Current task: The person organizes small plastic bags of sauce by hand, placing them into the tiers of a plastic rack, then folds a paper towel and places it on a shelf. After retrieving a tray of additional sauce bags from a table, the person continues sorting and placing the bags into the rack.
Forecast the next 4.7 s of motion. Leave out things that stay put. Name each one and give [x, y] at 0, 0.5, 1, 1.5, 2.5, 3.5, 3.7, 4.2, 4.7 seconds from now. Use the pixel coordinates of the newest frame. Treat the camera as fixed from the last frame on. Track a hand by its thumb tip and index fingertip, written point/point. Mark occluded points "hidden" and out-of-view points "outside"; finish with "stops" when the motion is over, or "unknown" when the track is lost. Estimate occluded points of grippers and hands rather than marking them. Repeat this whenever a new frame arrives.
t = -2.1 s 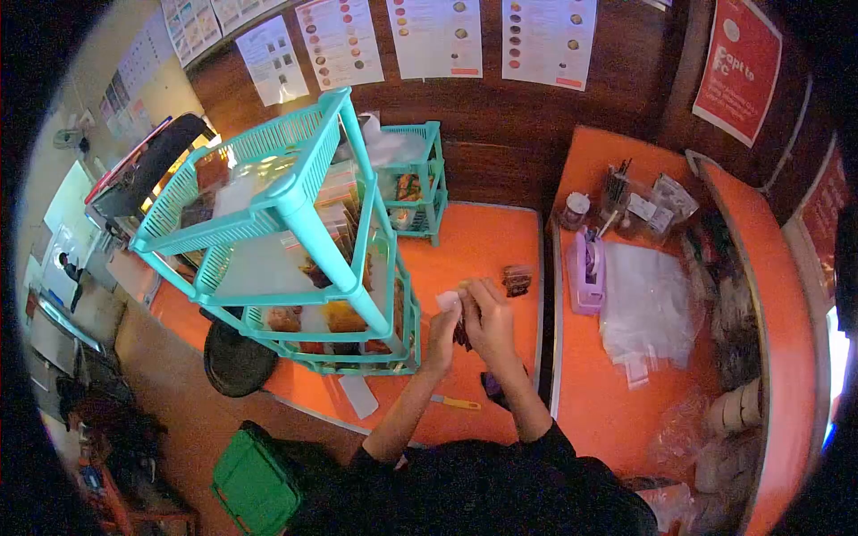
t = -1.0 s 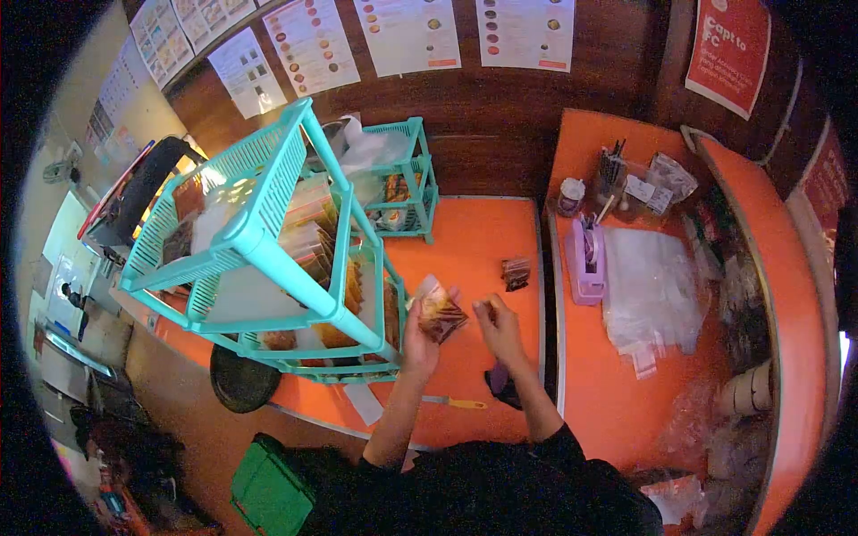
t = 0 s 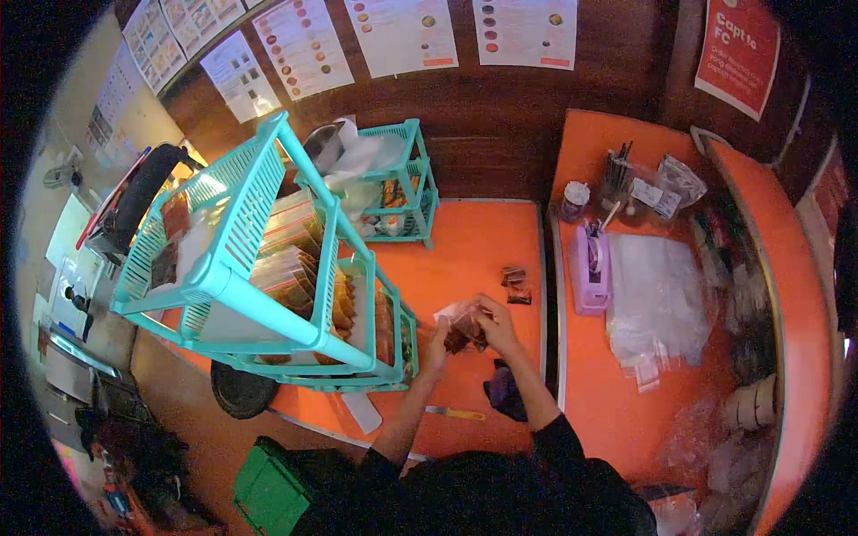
bunch of dark red sauce bags: [460, 330] [459, 328] [455, 315] [461, 326] [454, 320] [450, 326] [432, 315] [430, 381] [397, 420]
small dark red sauce bag: [519, 297] [519, 297] [517, 300] [465, 320] hidden hidden hidden hidden hidden
small stack of dark red sauce bags: [513, 276] [513, 276] [513, 276] [513, 276] [513, 273] [504, 277] [490, 300] [435, 384] hidden
left hand: [441, 318]/[460, 313] [451, 316]/[466, 315] [439, 304]/[457, 300] [440, 315]/[461, 323] [437, 308]/[453, 311] [430, 315]/[454, 317] [411, 309]/[436, 306] [405, 363]/[435, 343] [374, 400]/[406, 401]
right hand: [472, 309]/[469, 309] [471, 310]/[470, 303] [522, 292]/[525, 295] [467, 301]/[466, 301] [523, 271]/[522, 263] [515, 263]/[513, 259] [513, 269]/[513, 267] [429, 356]/[434, 347] [390, 406]/[395, 392]

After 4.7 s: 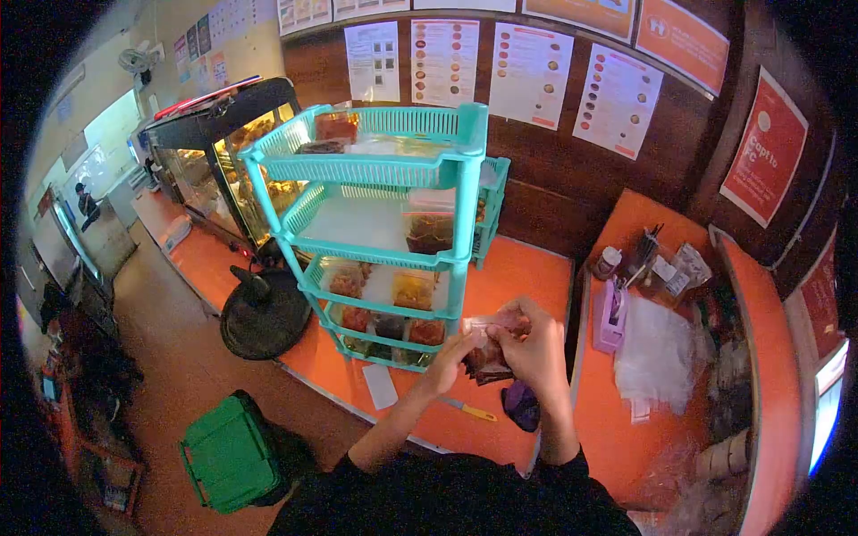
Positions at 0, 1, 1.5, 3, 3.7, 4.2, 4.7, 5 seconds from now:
bunch of dark red sauce bags: [488, 351] [455, 345] [458, 358] [415, 252] [401, 240] [414, 234] [448, 221] [454, 210]
left hand: [472, 331]/[490, 343] [444, 326]/[470, 323] [443, 335]/[474, 330] [411, 215]/[410, 189] [446, 194]/[449, 188] [444, 185]/[450, 182] [433, 179]/[441, 178] [448, 191]/[454, 178]
right hand: [496, 330]/[505, 319] [472, 336]/[470, 338] [474, 337]/[477, 335] [420, 219]/[432, 203] [402, 206]/[409, 198] [418, 207]/[423, 207] [449, 199]/[454, 203] [441, 193]/[439, 195]

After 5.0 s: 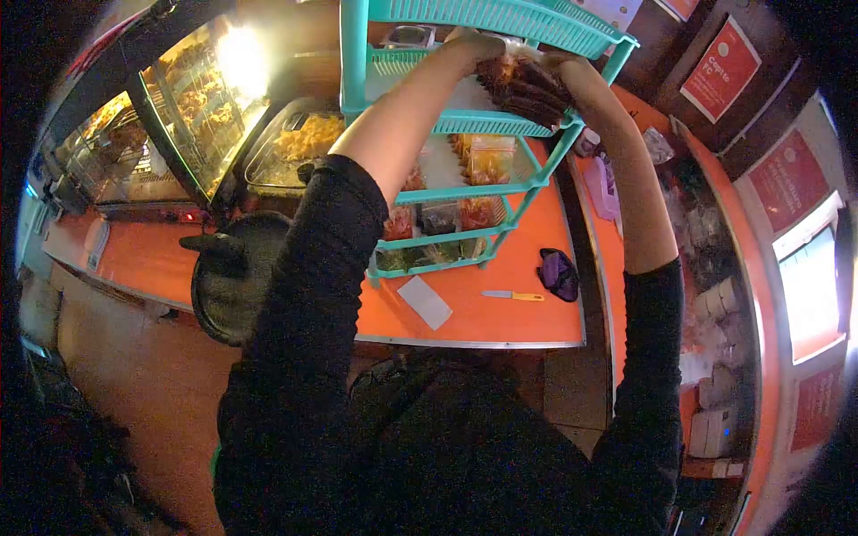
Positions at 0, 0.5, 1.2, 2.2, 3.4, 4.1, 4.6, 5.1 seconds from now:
bunch of dark red sauce bags: [528, 86] [518, 77] [520, 85] [561, 80] [541, 93] [522, 92] stops
left hand: [505, 68]/[501, 57] [493, 50]/[499, 49] [545, 82]/[520, 81] [546, 97]/[540, 71] [513, 94]/[498, 109] [508, 24]/[512, 39] unknown
right hand: [542, 66]/[529, 68] [534, 56]/[525, 51] [524, 66]/[517, 52] [625, 93]/[613, 70] [552, 64]/[541, 60] [534, 50]/[523, 49] [540, 73]/[534, 54] [535, 68]/[543, 48]

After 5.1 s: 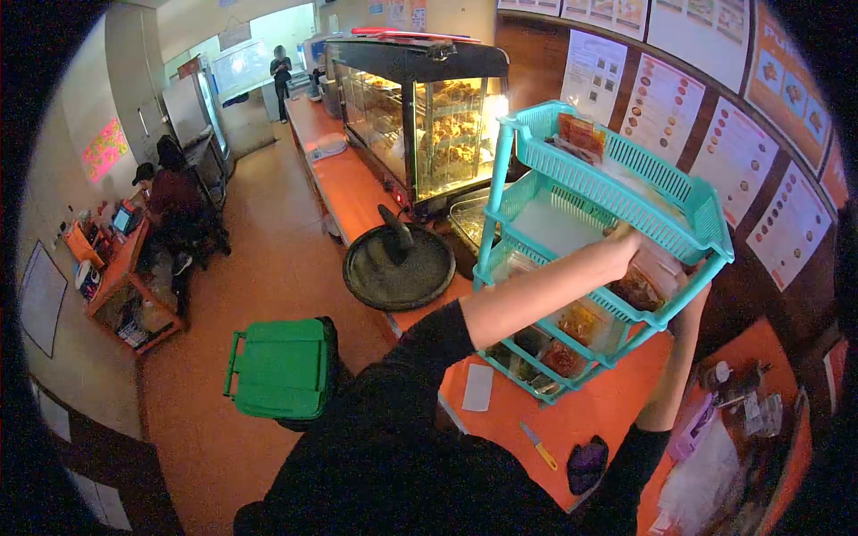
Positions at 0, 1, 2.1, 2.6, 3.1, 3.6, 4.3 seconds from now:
trash bin with green lid: [282, 368] [282, 368] [282, 368] [282, 368] [280, 364] [280, 357] [253, 382]
left hand: [640, 202]/[661, 225] [658, 214]/[674, 231] [413, 323]/[425, 313] [291, 417]/[289, 421] [282, 426]/[297, 430] [300, 398]/[313, 402] [321, 392]/[330, 394]
right hand: [677, 265]/[696, 249] [679, 287]/[676, 284] [605, 408]/[601, 413] [463, 403]/[475, 387] [457, 401]/[471, 384] [457, 401]/[473, 385] [460, 395]/[472, 379]

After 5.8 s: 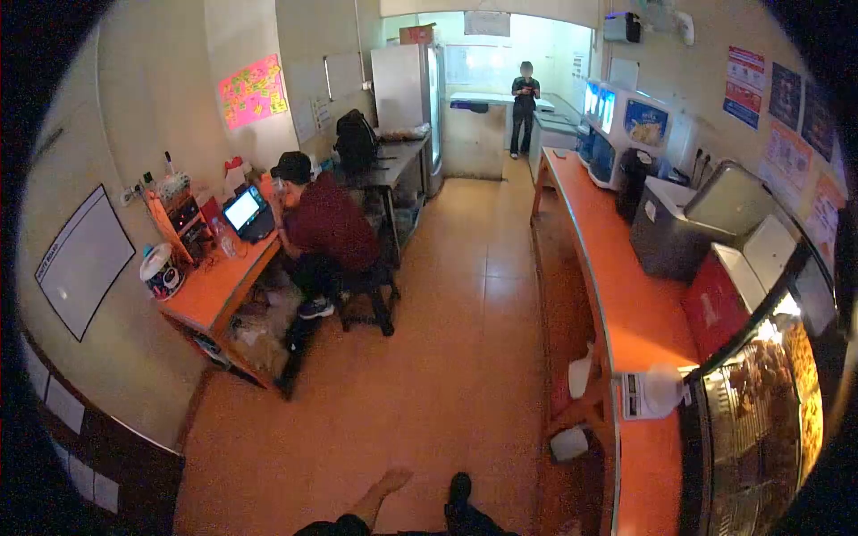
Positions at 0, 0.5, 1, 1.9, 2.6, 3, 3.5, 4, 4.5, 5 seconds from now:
tray of dark sauce bags: [420, 133] [420, 133] [420, 133] [420, 133] [420, 133] [419, 131] [415, 135] [396, 133] stops
left hand: [412, 475]/[408, 471] [393, 415]/[390, 417] [456, 209]/[455, 210] [422, 142]/[420, 143] [397, 143]/[395, 146] [397, 146]/[393, 146] [406, 158]/[398, 159] [408, 146]/[402, 149] [409, 148]/[402, 152] [409, 139]/[402, 136]
right hand: [561, 517]/[568, 514] [507, 314]/[514, 317] [514, 236]/[515, 240] [486, 188]/[484, 191] [443, 133]/[442, 136] [429, 132]/[430, 133] [425, 135]/[425, 136] [404, 135]/[405, 136] [405, 137]/[404, 138] [413, 136]/[407, 136]

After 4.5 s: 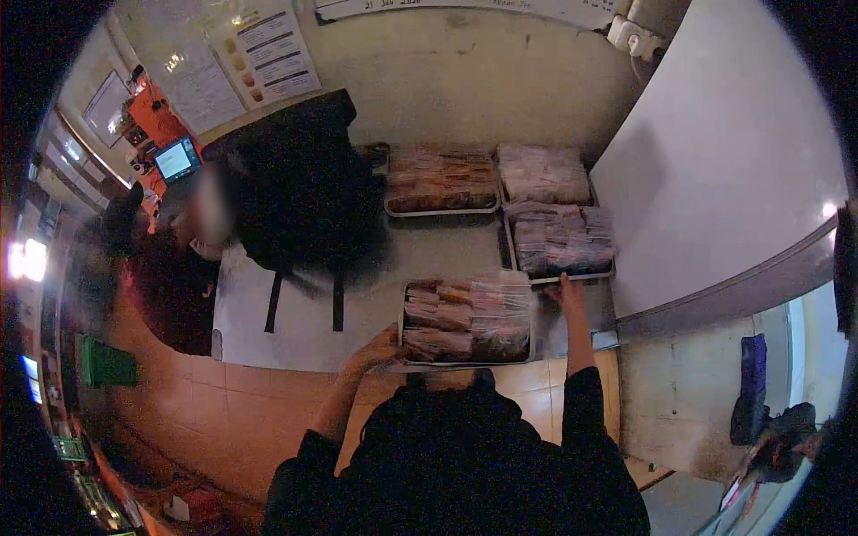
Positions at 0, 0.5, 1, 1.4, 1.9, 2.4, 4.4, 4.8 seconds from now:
bunch of brown sauce bags: [434, 344] [430, 342] [436, 346] [446, 340] [462, 292] [486, 277] [396, 337] [396, 317]
left hand: [409, 350]/[406, 329] [411, 352]/[408, 322] [418, 345]/[419, 327] [451, 355]/[442, 314] [456, 298]/[478, 273] [450, 269]/[492, 256] [413, 308]/[411, 297] [452, 273]/[458, 269]
right hand: [563, 278]/[565, 275] [454, 354]/[456, 328] [460, 343]/[461, 334] [466, 344]/[471, 328] [480, 281]/[471, 261] [499, 259]/[498, 244] [480, 336]/[485, 308] [518, 322]/[540, 317]

